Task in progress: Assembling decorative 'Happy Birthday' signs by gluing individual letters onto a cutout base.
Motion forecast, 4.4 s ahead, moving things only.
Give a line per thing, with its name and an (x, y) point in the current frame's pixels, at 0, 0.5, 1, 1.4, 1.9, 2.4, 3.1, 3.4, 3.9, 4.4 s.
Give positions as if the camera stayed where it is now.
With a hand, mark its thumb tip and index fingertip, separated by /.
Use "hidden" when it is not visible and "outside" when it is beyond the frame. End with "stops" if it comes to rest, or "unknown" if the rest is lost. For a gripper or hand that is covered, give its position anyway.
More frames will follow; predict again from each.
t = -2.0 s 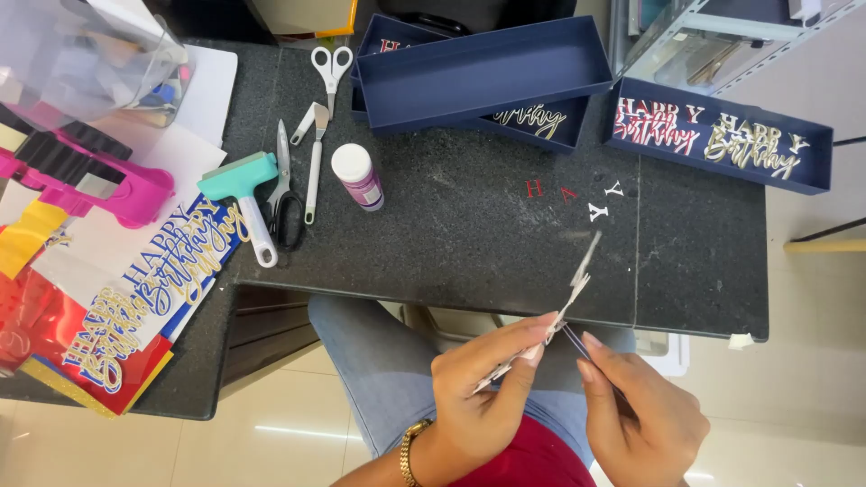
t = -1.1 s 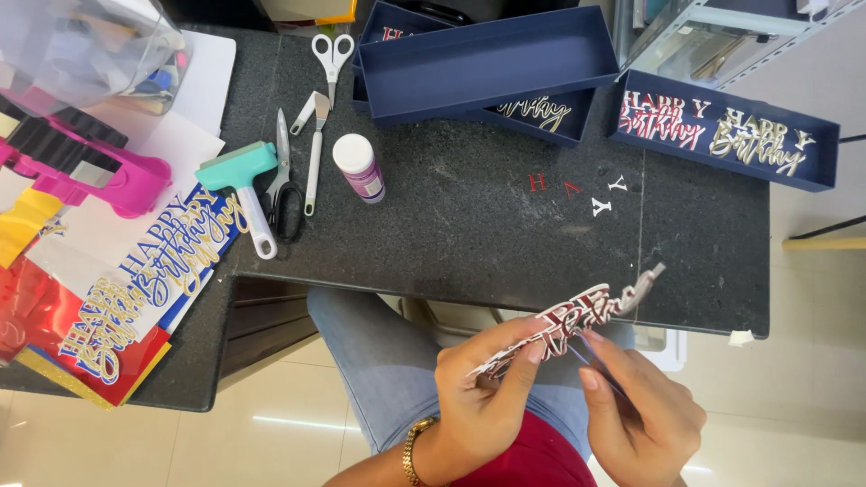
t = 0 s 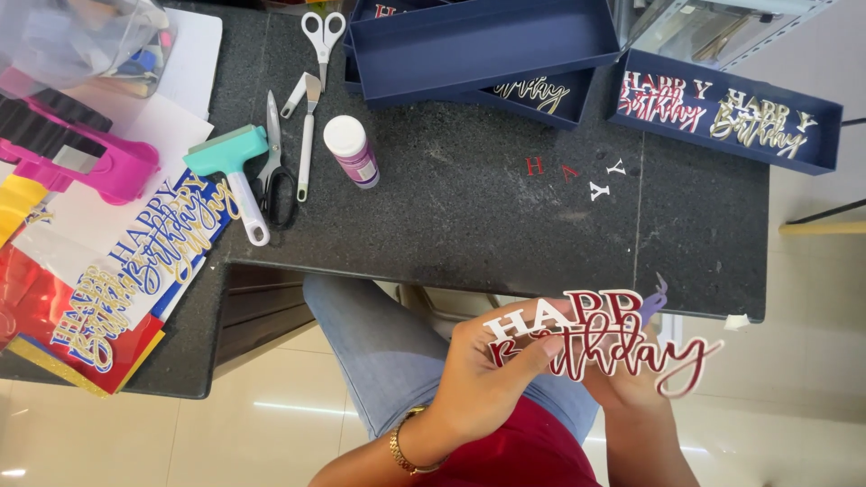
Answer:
red and white Happy Birthday sign: (593, 341) (594, 333) (596, 340) (598, 341) (591, 355) (591, 357) (597, 363) (598, 363) (575, 328) (584, 328)
purple tweezers: (652, 303) (649, 287) (643, 285) (642, 280) (645, 291) (641, 290) (639, 292) (637, 292) (697, 317) (708, 324)
right hand: (592, 330)/(562, 315) (579, 315)/(564, 306) (585, 312)/(574, 304) (609, 334)/(595, 321) (626, 316)/(605, 334) (636, 335)/(603, 330) (608, 316)/(594, 339) (608, 320)/(607, 343) (690, 342)/(635, 312) (630, 331)/(628, 326)

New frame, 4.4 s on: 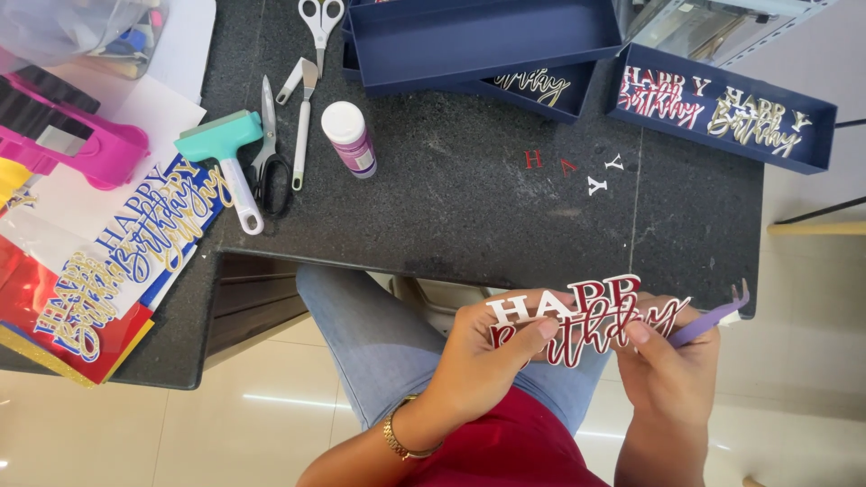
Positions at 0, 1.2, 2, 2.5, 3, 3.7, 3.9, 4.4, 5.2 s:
red and white Happy Birthday sign: (585, 321) (605, 323) (612, 322) (617, 316) (576, 328) (565, 315) stops
purple tweezers: (708, 318) (737, 324) (745, 331) (751, 330) (701, 320) (636, 345) (627, 346) (625, 344) (614, 340)
left hand: (553, 321)/(573, 304) (509, 296)/(513, 292) (555, 345)/(513, 381) (481, 302)/(517, 267) (518, 357)/(577, 303) (523, 338)/(557, 298) (527, 346)/(566, 314) (535, 353)/(572, 301) (536, 350)/(570, 299)
right hand: (630, 324)/(628, 319) (663, 327)/(662, 335) (669, 329)/(671, 329) (674, 327)/(677, 330) (628, 320)/(628, 316) (636, 355)/(645, 324) (621, 350)/(629, 323) (619, 345)/(624, 320) (613, 345)/(618, 316)

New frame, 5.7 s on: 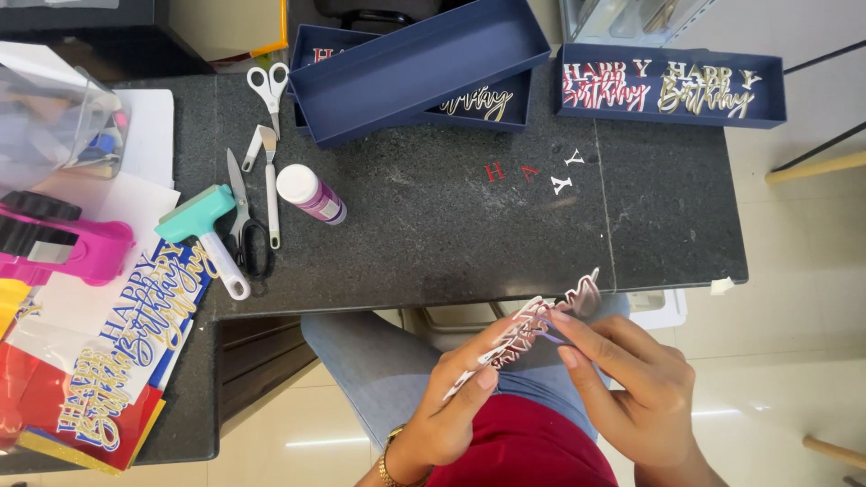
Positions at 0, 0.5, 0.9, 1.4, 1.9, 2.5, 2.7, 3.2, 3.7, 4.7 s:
red and white Happy Birthday sign: (522, 333) (521, 325) (512, 314) (556, 360) (556, 359) (526, 348) (527, 349) (525, 342) (526, 364) (533, 397)
purple tweezers: (563, 342) (566, 336) (563, 326) (611, 306) (605, 305) (674, 302) (676, 297) (652, 304) (670, 382) (682, 427)
left hand: (490, 370)/(518, 316) (481, 351)/(503, 296) (475, 346)/(490, 312) (523, 356)/(535, 318) (519, 357)/(531, 310) (496, 352)/(506, 309) (497, 354)/(509, 314) (498, 351)/(507, 309) (494, 358)/(521, 360) (501, 390)/(504, 364)
right hand: (569, 346)/(561, 317) (566, 343)/(556, 311) (582, 337)/(563, 313) (579, 333)/(560, 329) (567, 336)/(557, 330) (625, 323)/(611, 325) (628, 321)/(622, 323) (606, 328)/(590, 317) (589, 403)/(588, 365) (575, 418)/(573, 403)

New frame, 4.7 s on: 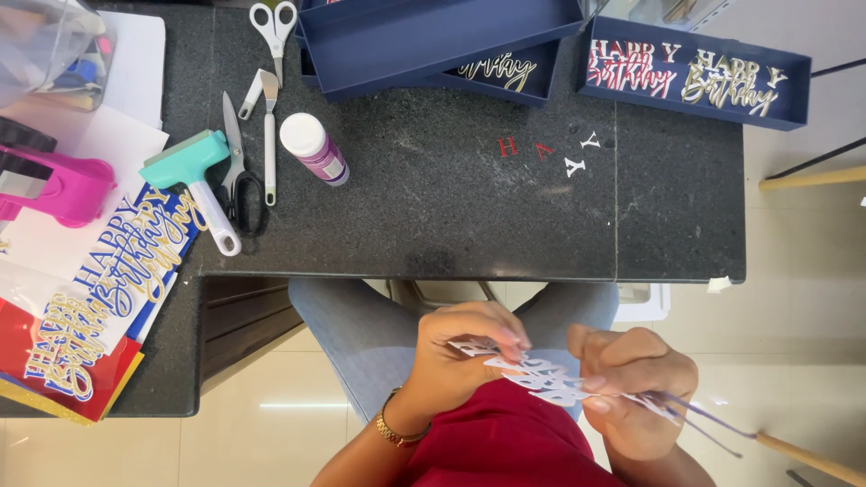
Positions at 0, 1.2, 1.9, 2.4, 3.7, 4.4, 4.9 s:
red and white Happy Birthday sign: (548, 379) (569, 359) (562, 370) (566, 366) (465, 203) stops
purple tweezers: (704, 419) (684, 430) (671, 443) (690, 438) (595, 220) (606, 217) (606, 217)
left hand: (516, 369)/(519, 343) (535, 362)/(548, 342) (536, 381)/(547, 364) (540, 380)/(550, 361) (459, 188)/(449, 154) (490, 263)/(470, 202) (491, 270)/(458, 206)
right hand: (589, 402)/(588, 387) (573, 374)/(589, 366) (564, 388)/(580, 376) (578, 386)/(590, 375) (588, 230)/(595, 210) (472, 255)/(475, 208) (485, 215)/(482, 183)

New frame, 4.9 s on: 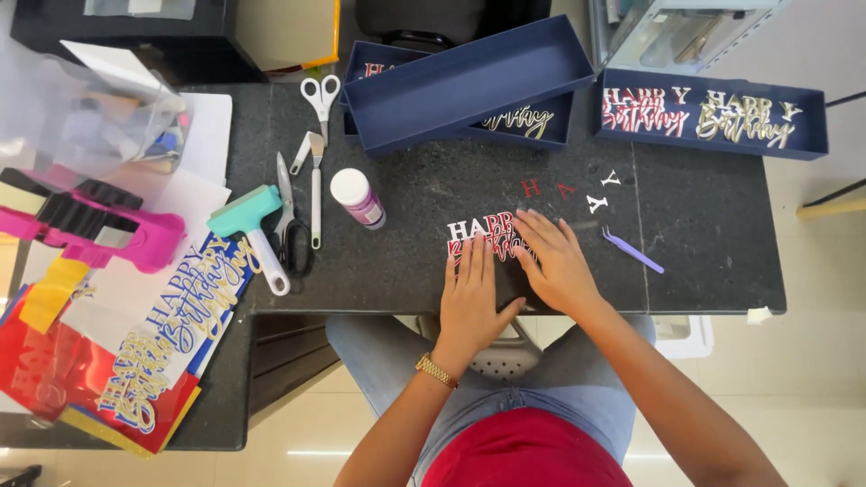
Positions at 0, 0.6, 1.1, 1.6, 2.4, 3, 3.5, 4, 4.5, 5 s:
purple tweezers: (633, 252) (633, 252) (633, 252) (633, 252) (633, 252) (633, 252) (623, 244) (628, 315) (612, 342) (608, 346)
red letter H with white back: (530, 187) (530, 187) (530, 187) (530, 187) (584, 305) (611, 292) (580, 286) (584, 317) (582, 337) (576, 336)
left hand: (522, 304)/(488, 244) (520, 302)/(479, 243) (463, 281)/(427, 240) (471, 288)/(457, 256) (467, 294)/(479, 289) (608, 297)/(604, 283) (570, 292)/(563, 263) (579, 322)/(591, 273) (575, 349)/(601, 270) (566, 347)/(595, 268)
right hand: (514, 252)/(509, 222) (498, 266)/(503, 222) (533, 251)/(534, 226) (537, 241)/(534, 218) (590, 318)/(586, 311) (630, 298)/(634, 286) (630, 254)/(633, 248) (637, 328)/(621, 319) (628, 353)/(614, 343) (623, 355)/(611, 352)

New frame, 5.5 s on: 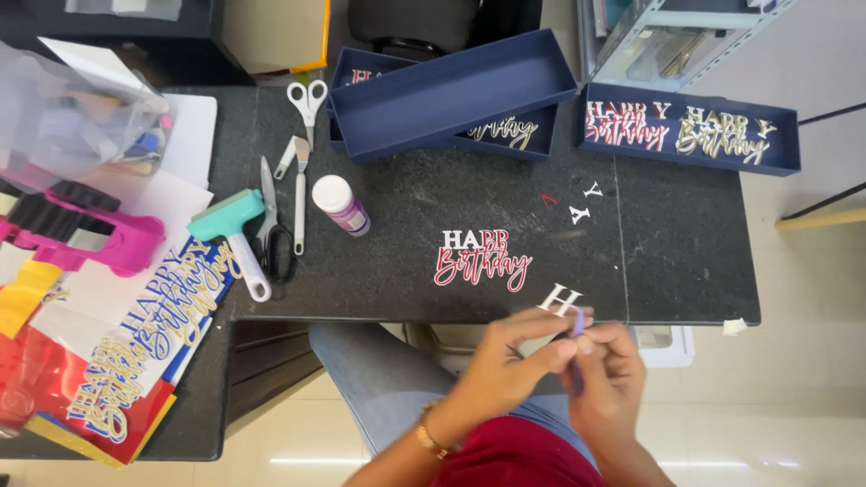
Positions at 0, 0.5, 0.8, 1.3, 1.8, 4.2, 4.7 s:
purple tweezers: (578, 329) (345, 278) (360, 254) (361, 287) (584, 357) (647, 414) (646, 417)
red letter H with white back: (559, 300) (292, 253) (305, 233) (317, 250) (595, 339) (687, 408) (686, 409)
pink and purple glue bottle: (341, 206) (341, 206) (353, 195) (461, 187) (835, 462) (772, 430) (759, 460)
left hand: (570, 345)/(585, 321) (325, 265)/(347, 264) (330, 241)/(351, 243) (347, 265)/(366, 264) (585, 369)/(578, 389) (641, 420)/(637, 436) (644, 420)/(624, 449)
right hand: (585, 343)/(583, 345) (366, 255)/(376, 193) (339, 227)/(353, 180) (425, 209)/(435, 179) outside/(845, 412) (813, 392)/(783, 477) (725, 448)/(786, 414)

